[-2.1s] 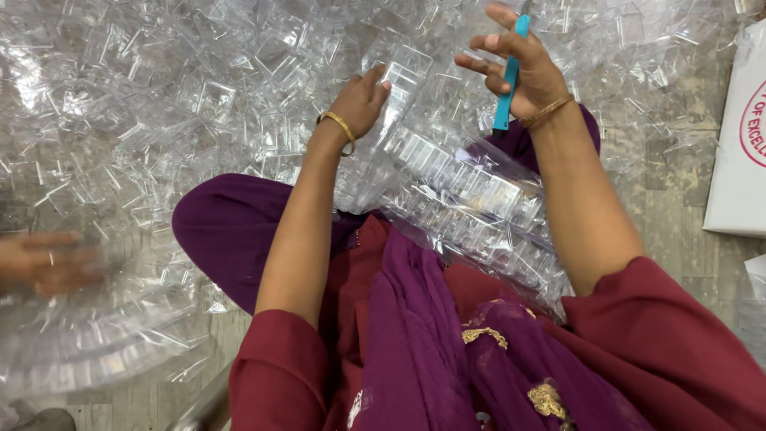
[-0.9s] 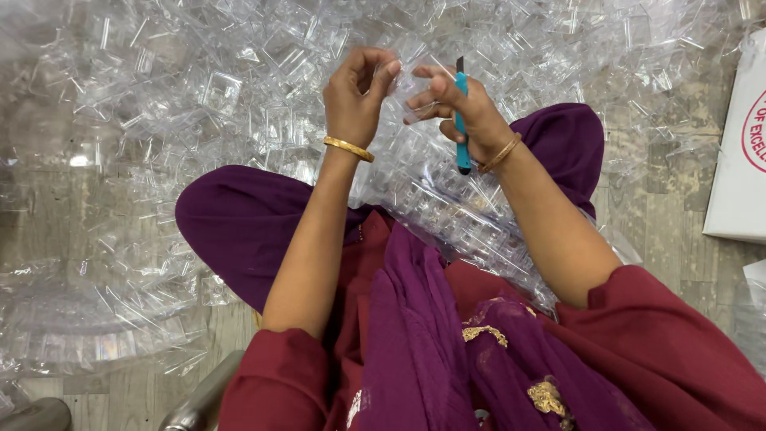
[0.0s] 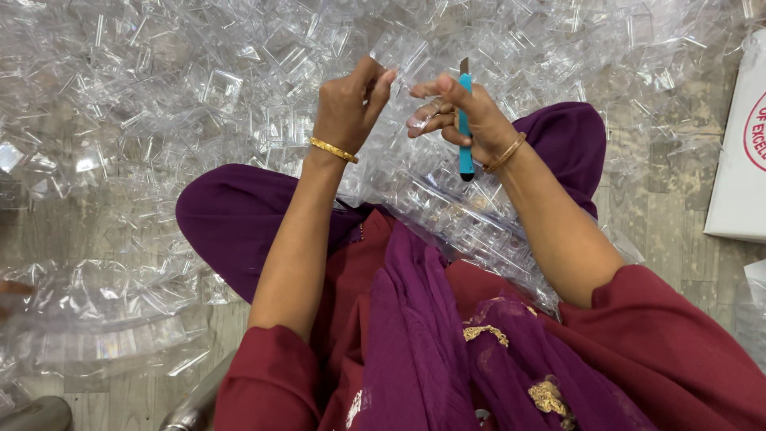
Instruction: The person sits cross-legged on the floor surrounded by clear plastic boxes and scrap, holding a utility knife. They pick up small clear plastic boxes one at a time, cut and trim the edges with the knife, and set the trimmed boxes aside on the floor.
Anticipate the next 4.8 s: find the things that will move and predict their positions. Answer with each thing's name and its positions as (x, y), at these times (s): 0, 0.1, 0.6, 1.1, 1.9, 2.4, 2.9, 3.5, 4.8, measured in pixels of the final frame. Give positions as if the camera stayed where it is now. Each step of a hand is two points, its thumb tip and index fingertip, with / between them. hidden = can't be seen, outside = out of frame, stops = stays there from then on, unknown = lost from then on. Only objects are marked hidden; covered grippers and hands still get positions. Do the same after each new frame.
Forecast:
blue utility knife: (464, 120) (464, 119) (464, 121) (461, 117) (461, 116) (464, 117) (480, 99) (462, 97) (455, 103)
long stack of nested clear plastic boxes: (390, 122) (390, 121) (386, 124) (389, 121) (406, 114) (408, 115) (402, 117) (395, 128) (383, 129)
left hand: (391, 73)/(380, 78) (383, 66)/(377, 77) (385, 72)/(385, 72) (379, 66)/(373, 43) (376, 62)/(390, 57) (375, 63)/(386, 64) (378, 67)/(387, 69) (392, 74)/(389, 68) (364, 52)/(368, 69)
right hand: (451, 74)/(417, 95) (450, 75)/(417, 96) (449, 78)/(418, 92) (444, 91)/(423, 63) (436, 100)/(424, 51) (452, 97)/(433, 51) (435, 92)/(461, 32) (408, 129)/(433, 52) (404, 135)/(424, 60)

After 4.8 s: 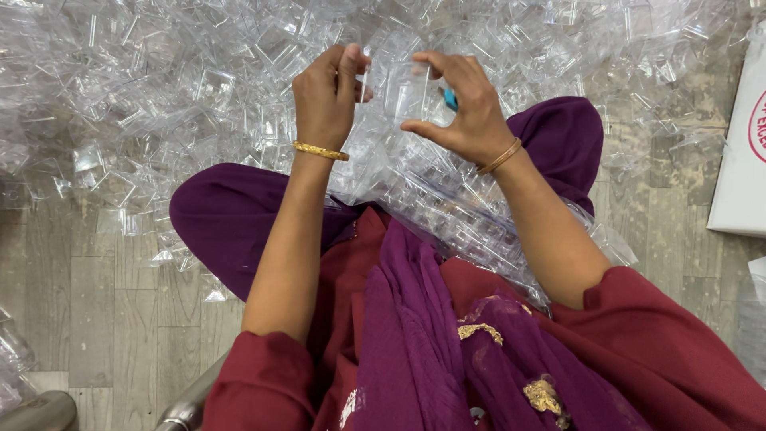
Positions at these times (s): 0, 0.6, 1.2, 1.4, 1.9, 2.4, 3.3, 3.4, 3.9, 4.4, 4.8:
blue utility knife: (450, 99) (456, 92) (447, 95) (455, 92) (457, 92) (521, 48) (513, 30) (515, 33) (526, 46) (509, 68) (499, 80)
long stack of nested clear plastic boxes: (378, 127) (379, 126) (383, 125) (383, 126) (382, 126) (364, 119) (409, 117) (407, 116) (385, 109) (386, 115) (397, 120)
left hand: (358, 49)/(363, 66) (357, 55)/(355, 64) (370, 84)/(370, 46) (370, 88)/(373, 44) (383, 80)/(379, 72) (342, 59)/(337, 57) (396, 136)/(385, 81) (382, 147)/(369, 95) (341, 106)/(365, 131) (418, 74)/outside (420, 99)/(420, 25)
right hand: (400, 132)/(418, 57) (404, 128)/(418, 51) (395, 126)/(420, 54) (401, 120)/(424, 51) (405, 122)/(420, 59) (464, 51)/(509, 9) (469, 52)/(469, 14) (465, 52)/(467, 20) (482, 39)/(475, 37) (468, 45)/(473, 41) (477, 88)/(492, 98)

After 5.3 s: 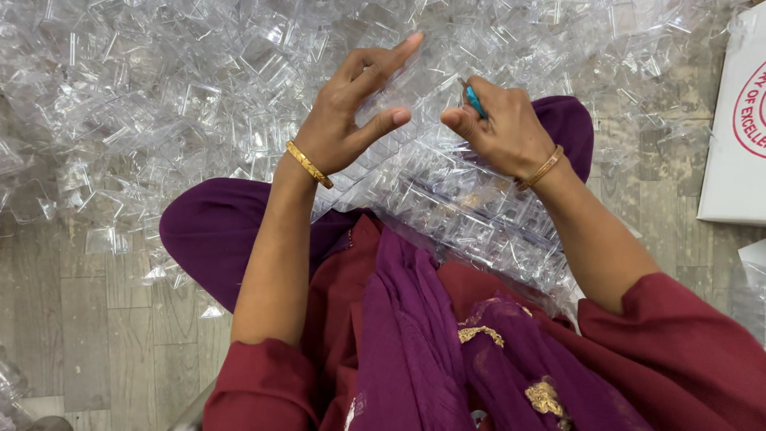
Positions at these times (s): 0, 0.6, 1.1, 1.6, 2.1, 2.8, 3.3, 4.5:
blue utility knife: (475, 102) (496, 81) (483, 67) (366, 188) (363, 195) (393, 147) (405, 136) (530, 48)
long stack of nested clear plastic boxes: (385, 134) (385, 132) (362, 118) (303, 103) (319, 105) (342, 110) (355, 107) (374, 126)
left hand: (415, 123)/(410, 47) (418, 110)/(409, 35) (379, 59)/(365, 12) (267, 8)/outside (302, 19)/(316, 5) (343, 39)/(346, 4) (362, 51)/(363, 14) (398, 79)/(397, 29)
right hand: (445, 119)/(481, 117) (452, 102)/(465, 90) (459, 20)/(460, 52) (354, 188)/(325, 150) (366, 200)/(330, 160) (384, 157)/(371, 96) (395, 135)/(377, 102) (507, 42)/(497, 38)

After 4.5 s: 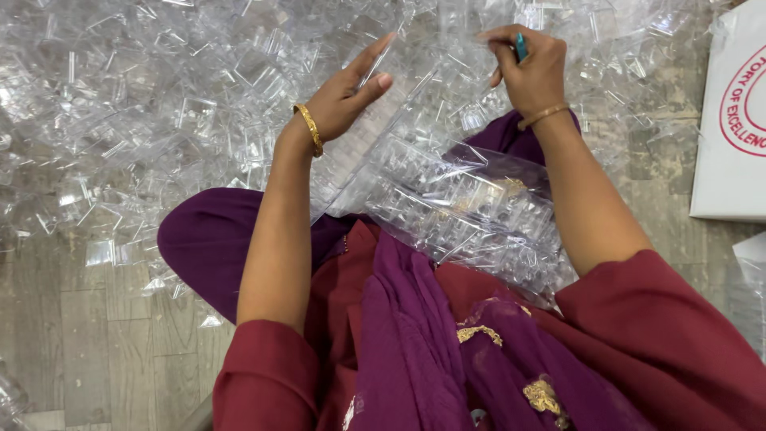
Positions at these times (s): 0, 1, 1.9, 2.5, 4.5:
blue utility knife: (521, 48) (486, 55) (492, 51) hidden (459, 98)
long stack of nested clear plastic boxes: (369, 129) (371, 118) (359, 113) (354, 112) (322, 58)
left hand: (391, 82)/(388, 34) (410, 37)/outside (380, 20)/outside (375, 23)/outside outside
right hand: (497, 43)/(487, 39) (448, 61)/(444, 58) (460, 85)/(490, 54) outside (400, 150)/(410, 76)

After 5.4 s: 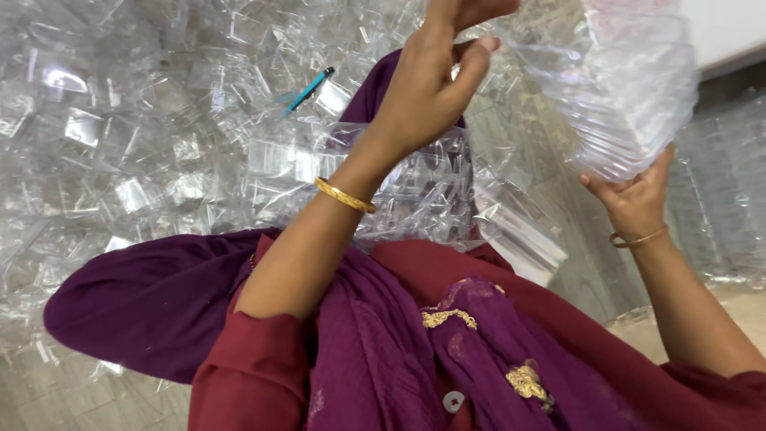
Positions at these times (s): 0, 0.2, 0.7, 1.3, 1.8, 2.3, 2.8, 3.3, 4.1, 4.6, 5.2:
long stack of nested clear plastic boxes: (622, 90) (673, 100) (578, 161) (540, 151) (536, 157) (547, 150) (534, 156) (472, 121) (523, 159) (526, 164) (514, 178)
left hand: (486, 42)/outside (527, 148)/(529, 108) (462, 113)/(470, 107) (439, 100)/(441, 99) (455, 82)/(453, 86) (429, 89)/(429, 91) (424, 114)/(451, 97) (447, 75)/(462, 49) (550, 171)/(540, 60) (549, 184)/(530, 63) (527, 200)/(551, 126)
right hand: (586, 180)/(629, 143) (585, 185)/(603, 163) (580, 211)/(621, 171) (571, 220)/(602, 185) (585, 214)/(621, 174) (617, 201)/(663, 171) (595, 200)/(641, 178) (501, 191)/(526, 153) (577, 130)/(577, 92) (575, 160)/(589, 68) (503, 176)/(485, 134)

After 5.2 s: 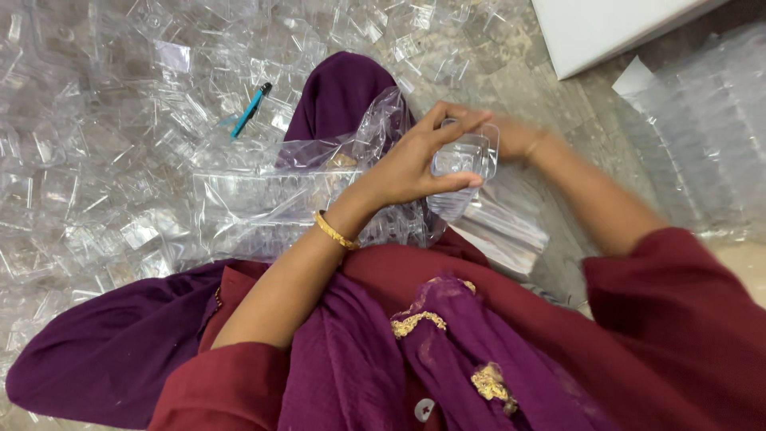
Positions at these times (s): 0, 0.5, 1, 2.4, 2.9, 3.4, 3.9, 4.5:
long stack of nested clear plastic boxes: (461, 168) (464, 170) (471, 160) (469, 141) (493, 119) (504, 110) (482, 101) (401, 115)
clear plastic bag of stacked boxes: (309, 201) (309, 201) (309, 201) (325, 200) (326, 200) (324, 192) (323, 190) (325, 175)
left hand: (476, 188)/(489, 110) (484, 181)/(480, 98) (490, 186)/(448, 66) (371, 96)/(389, 94) (389, 88)/(391, 83) (401, 74)/(397, 73) (446, 52)/(462, 46) (532, 77)/(557, 36)
right hand: (461, 161)/(436, 123) (514, 47)/(528, 42) (471, 112)/(464, 102) (523, 179)/(540, 136) (571, 123)/(578, 70) (562, 135)/(598, 89) (530, 136)/(569, 77) (489, 152)/(526, 100)

